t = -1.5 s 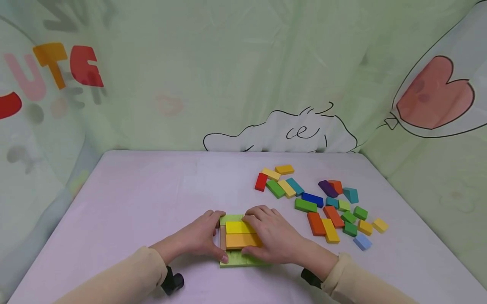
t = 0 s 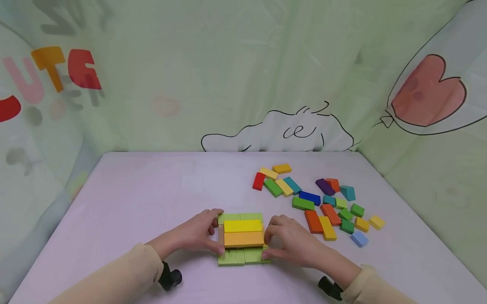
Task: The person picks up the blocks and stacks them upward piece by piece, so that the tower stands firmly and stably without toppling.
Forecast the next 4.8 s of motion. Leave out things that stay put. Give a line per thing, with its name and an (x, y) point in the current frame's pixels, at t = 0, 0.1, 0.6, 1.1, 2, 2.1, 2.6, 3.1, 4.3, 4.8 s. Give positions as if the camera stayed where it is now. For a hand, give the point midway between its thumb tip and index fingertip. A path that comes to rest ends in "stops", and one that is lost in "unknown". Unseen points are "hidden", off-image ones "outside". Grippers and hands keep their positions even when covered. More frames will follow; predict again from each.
green rectangular block: (273, 187) (273, 187) (273, 187) (273, 187) (273, 187) (273, 187) (273, 187) (273, 187) (275, 203) (275, 203)
right hand: (275, 251) (274, 251) (273, 248) (273, 246) (279, 256) (281, 260) (280, 262) (280, 261) (284, 205) (287, 205)

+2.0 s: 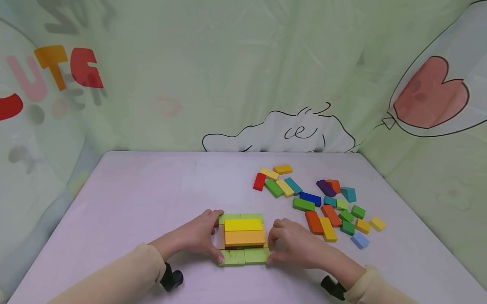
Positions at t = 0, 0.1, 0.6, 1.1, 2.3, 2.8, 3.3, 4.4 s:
green rectangular block: (273, 187) (273, 187) (273, 187) (273, 187) (276, 204) (275, 204) (244, 226) (241, 227)
right hand: (280, 256) (282, 261) (280, 262) (280, 262) (285, 206) (287, 206) (256, 226) (266, 206)

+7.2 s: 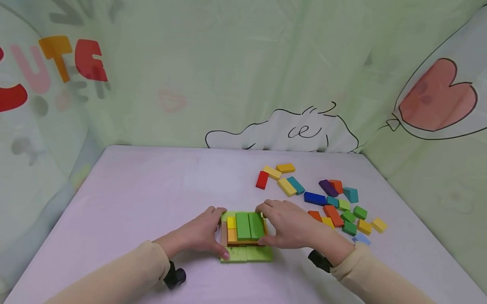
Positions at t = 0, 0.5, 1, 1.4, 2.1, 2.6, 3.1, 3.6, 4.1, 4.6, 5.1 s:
pale yellow rectangular block: (286, 187) (286, 187) (286, 187) (286, 187) (285, 193) (282, 211) (270, 199) (250, 216) stops
right hand: (268, 227) (268, 227) (268, 227) (277, 202) (294, 194) (298, 215) (288, 206) (271, 220) (270, 221) (270, 221) (274, 207)

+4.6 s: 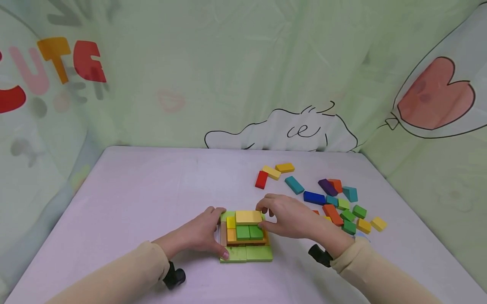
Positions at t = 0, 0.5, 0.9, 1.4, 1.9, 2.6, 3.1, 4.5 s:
teal rectangular block: (294, 185) (294, 185) (293, 183) (285, 195) (281, 209) (271, 205) (251, 230) (250, 228)
right hand: (269, 221) (273, 207) (305, 185) (299, 198) (298, 212) (293, 212) (274, 231) (258, 224)

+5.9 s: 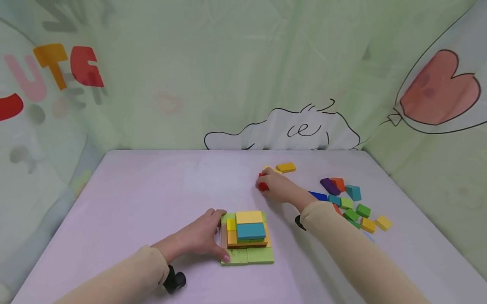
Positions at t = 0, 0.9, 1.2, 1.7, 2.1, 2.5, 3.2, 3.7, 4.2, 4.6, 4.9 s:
red rectangular block: (262, 183) (271, 199) (273, 200) stops
right hand: (271, 192) (280, 203) (286, 200) (283, 200) (258, 220) (256, 221) (255, 221) (257, 220) (257, 220) (259, 213) (285, 194)

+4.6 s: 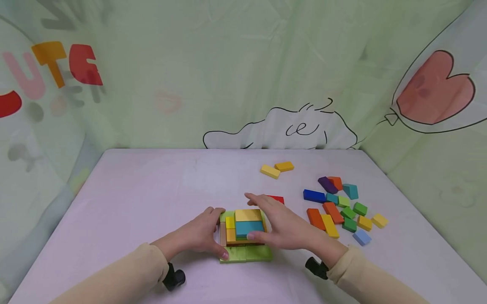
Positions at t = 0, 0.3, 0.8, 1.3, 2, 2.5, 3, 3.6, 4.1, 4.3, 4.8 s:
red rectangular block: (275, 199) (275, 199) (274, 202) (251, 208) (249, 212) stops
pale yellow rectangular block: (270, 171) (270, 171) (270, 171) (270, 171) (270, 171) (270, 171) (270, 171) (266, 176) (275, 203) (275, 203) (276, 198)
right hand: (257, 211) (284, 193) (291, 206) (272, 212) unknown

